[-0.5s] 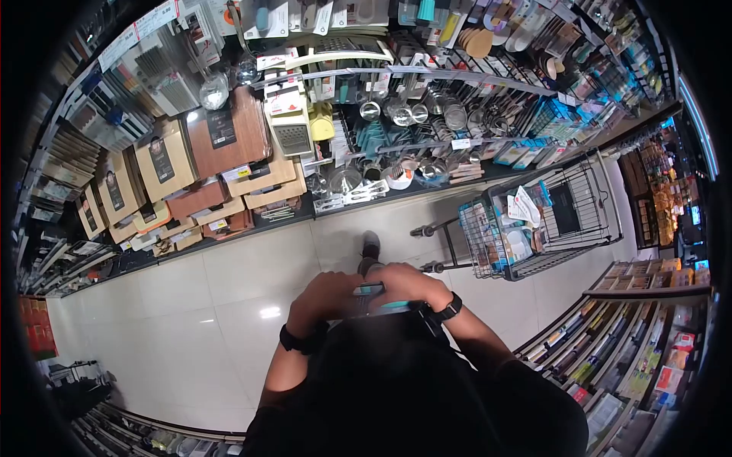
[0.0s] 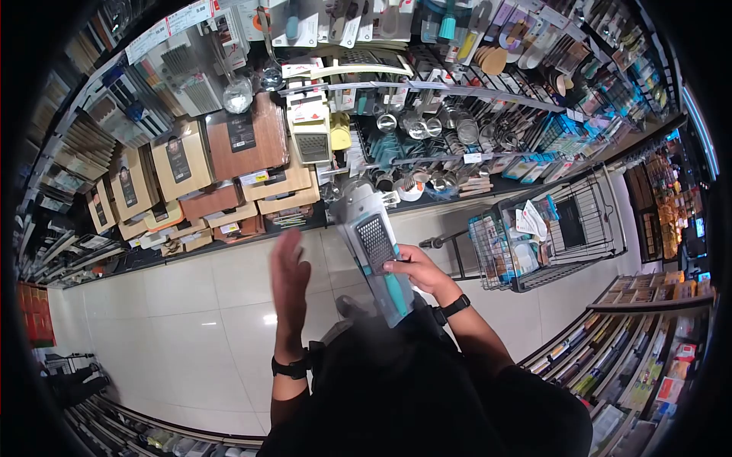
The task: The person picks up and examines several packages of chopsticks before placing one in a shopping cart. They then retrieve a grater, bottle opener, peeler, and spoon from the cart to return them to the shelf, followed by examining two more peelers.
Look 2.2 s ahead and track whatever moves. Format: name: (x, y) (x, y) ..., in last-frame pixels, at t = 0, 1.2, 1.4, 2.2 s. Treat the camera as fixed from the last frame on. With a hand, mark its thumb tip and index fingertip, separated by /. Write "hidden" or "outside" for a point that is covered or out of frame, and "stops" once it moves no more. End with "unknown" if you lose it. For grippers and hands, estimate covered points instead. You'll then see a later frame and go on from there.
packaged grater with teal handle: (379, 257) (315, 173) (322, 167) (353, 147)
left hand: (306, 264)/(288, 232) (307, 175)/(313, 177) (315, 169)/(320, 171) (347, 148)/(349, 153)
right hand: (386, 269)/(376, 260) (401, 124)/(398, 127) (397, 118)/(391, 119) (385, 105)/(390, 97)

